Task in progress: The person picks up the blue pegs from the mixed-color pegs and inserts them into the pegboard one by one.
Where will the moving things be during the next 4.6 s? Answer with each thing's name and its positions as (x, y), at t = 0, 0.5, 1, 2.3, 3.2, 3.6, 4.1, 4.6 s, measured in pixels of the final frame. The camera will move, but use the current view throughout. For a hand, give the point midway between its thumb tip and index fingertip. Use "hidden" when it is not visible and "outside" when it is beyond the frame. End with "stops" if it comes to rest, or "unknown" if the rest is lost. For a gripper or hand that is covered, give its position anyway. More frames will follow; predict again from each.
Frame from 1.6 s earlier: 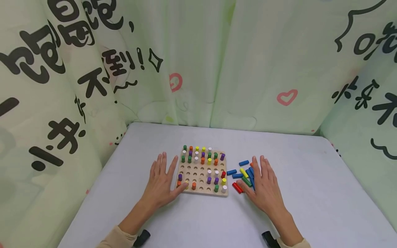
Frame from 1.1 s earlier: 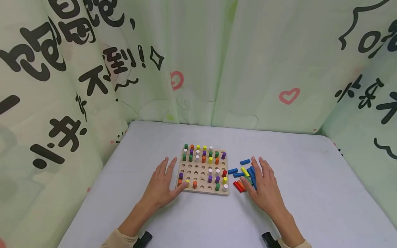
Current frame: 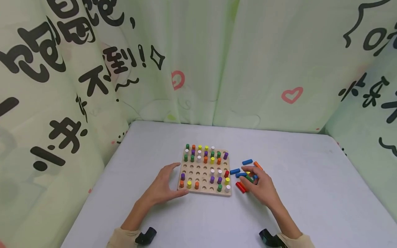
blue peg: (234, 172) (234, 172) (235, 172) (237, 170) (233, 166) (225, 165) (217, 165) (209, 163)
right hand: (245, 172) (241, 171) (239, 171) (242, 171) (239, 166) (231, 166) (222, 165) (216, 165)

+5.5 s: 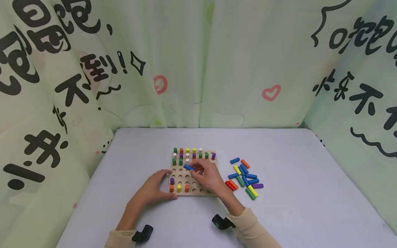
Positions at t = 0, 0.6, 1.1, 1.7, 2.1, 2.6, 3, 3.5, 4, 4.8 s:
blue peg: (188, 167) (183, 168) (179, 168) (177, 168) stops
right hand: (195, 168) (190, 169) (186, 168) (183, 167) (180, 165) (179, 164) (182, 167) (189, 176) (197, 183) (219, 179)

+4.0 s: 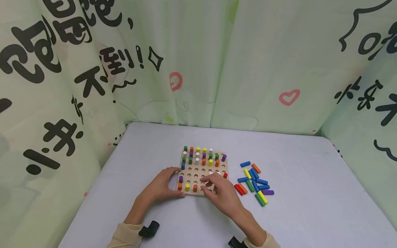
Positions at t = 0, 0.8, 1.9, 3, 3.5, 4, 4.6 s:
blue peg: (243, 180) (243, 180) (243, 180) (241, 179) (241, 177) (240, 175) (232, 169)
right hand: (206, 183) (229, 182) (249, 179) (246, 178) (247, 177) (245, 175) (237, 170)

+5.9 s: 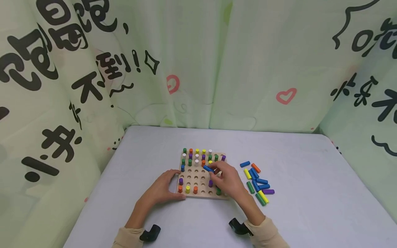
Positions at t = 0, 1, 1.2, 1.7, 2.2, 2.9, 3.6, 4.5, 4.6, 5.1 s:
blue peg: (208, 169) (198, 170) (195, 169) (192, 170) (192, 170) stops
right hand: (214, 170) (203, 171) (201, 170) (198, 170) (197, 169) (197, 167) (207, 166) (230, 166) (232, 167) (242, 171)

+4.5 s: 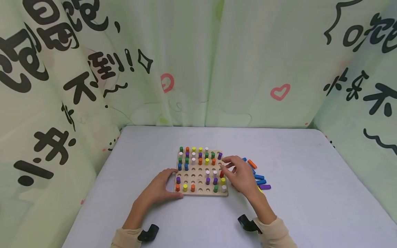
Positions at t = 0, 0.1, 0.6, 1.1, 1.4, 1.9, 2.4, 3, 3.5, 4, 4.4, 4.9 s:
blue peg: (249, 171) (249, 171) (249, 171) (249, 171) (249, 171) (250, 172) (251, 173) (248, 171) (248, 170) (246, 168) (241, 167) (233, 166)
right hand: (226, 163) (228, 164) (239, 168) (247, 169) (252, 171) (253, 172) (253, 173) (252, 173) (254, 172) (252, 169) (247, 168) (239, 167)

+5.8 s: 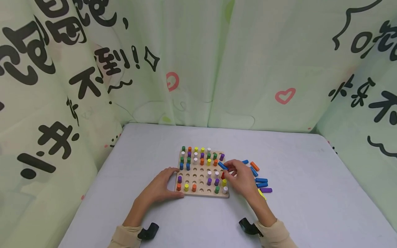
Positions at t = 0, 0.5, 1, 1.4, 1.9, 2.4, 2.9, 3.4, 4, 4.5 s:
blue peg: (223, 166) (213, 167) (206, 167) (202, 167) (198, 168) (197, 168) stops
right hand: (229, 168) (219, 169) (213, 168) (210, 168) (206, 167) (203, 166) (202, 164) (207, 167) (216, 174) (225, 177)

